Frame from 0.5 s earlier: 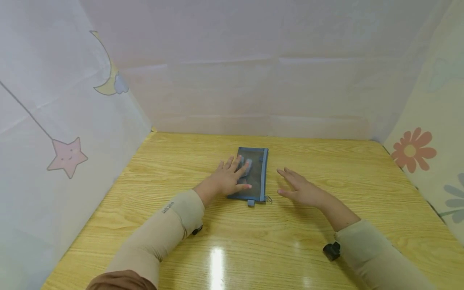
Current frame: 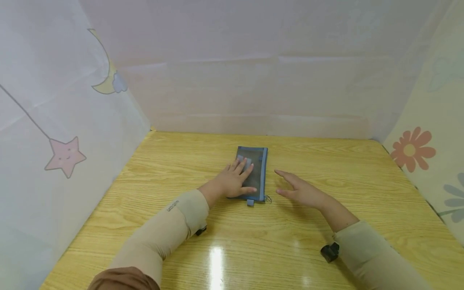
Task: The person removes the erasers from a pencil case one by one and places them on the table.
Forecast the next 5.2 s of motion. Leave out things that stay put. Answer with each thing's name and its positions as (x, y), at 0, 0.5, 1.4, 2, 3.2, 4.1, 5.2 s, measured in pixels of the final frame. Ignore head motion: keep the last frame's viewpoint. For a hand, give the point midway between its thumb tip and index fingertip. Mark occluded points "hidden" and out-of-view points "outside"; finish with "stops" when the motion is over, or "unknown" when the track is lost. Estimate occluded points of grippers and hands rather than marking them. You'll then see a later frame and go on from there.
right hand: (280, 180) (279, 182) (274, 201) (277, 200) (276, 190) (276, 183) (276, 179)

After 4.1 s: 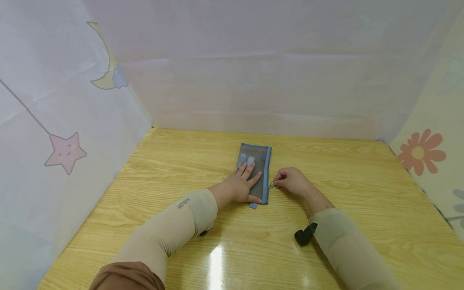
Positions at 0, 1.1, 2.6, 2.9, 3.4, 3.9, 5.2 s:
right hand: (280, 184) (280, 179) (278, 182) (278, 180) (279, 178) (280, 174) (281, 168)

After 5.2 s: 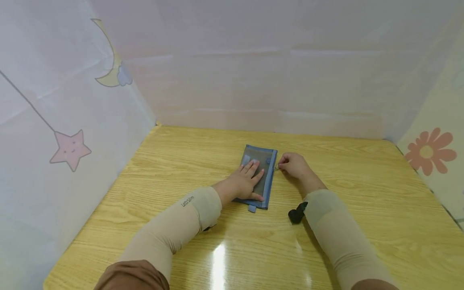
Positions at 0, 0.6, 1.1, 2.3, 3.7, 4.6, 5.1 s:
right hand: (284, 166) (285, 163) (286, 161) (287, 161) (289, 155) (290, 152) (290, 151)

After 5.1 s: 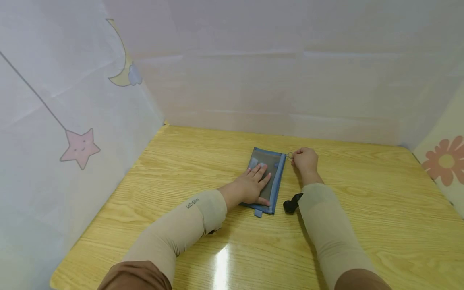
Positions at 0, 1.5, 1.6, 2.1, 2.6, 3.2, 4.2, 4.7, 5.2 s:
right hand: (299, 156) (299, 159) (300, 159) (304, 160) (300, 165) (296, 180) (297, 181) (292, 180) (284, 187)

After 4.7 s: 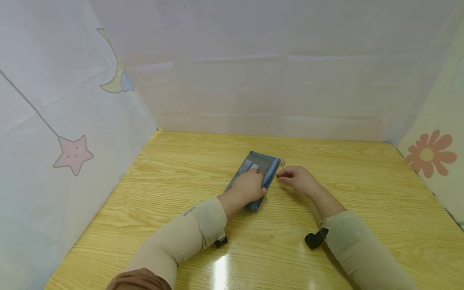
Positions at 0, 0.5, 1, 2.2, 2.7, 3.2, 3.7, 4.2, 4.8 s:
blue mesh zipper pencil case: (255, 180) (255, 180) (255, 179) (257, 176) (256, 176) (253, 176) (250, 176) (247, 175) (245, 174)
left hand: (268, 185) (268, 182) (266, 177) (257, 174) (252, 167) (251, 159) (245, 162) (242, 158) (241, 156)
right hand: (283, 178) (275, 185) (273, 193) (271, 196) (269, 201) (262, 203) stops

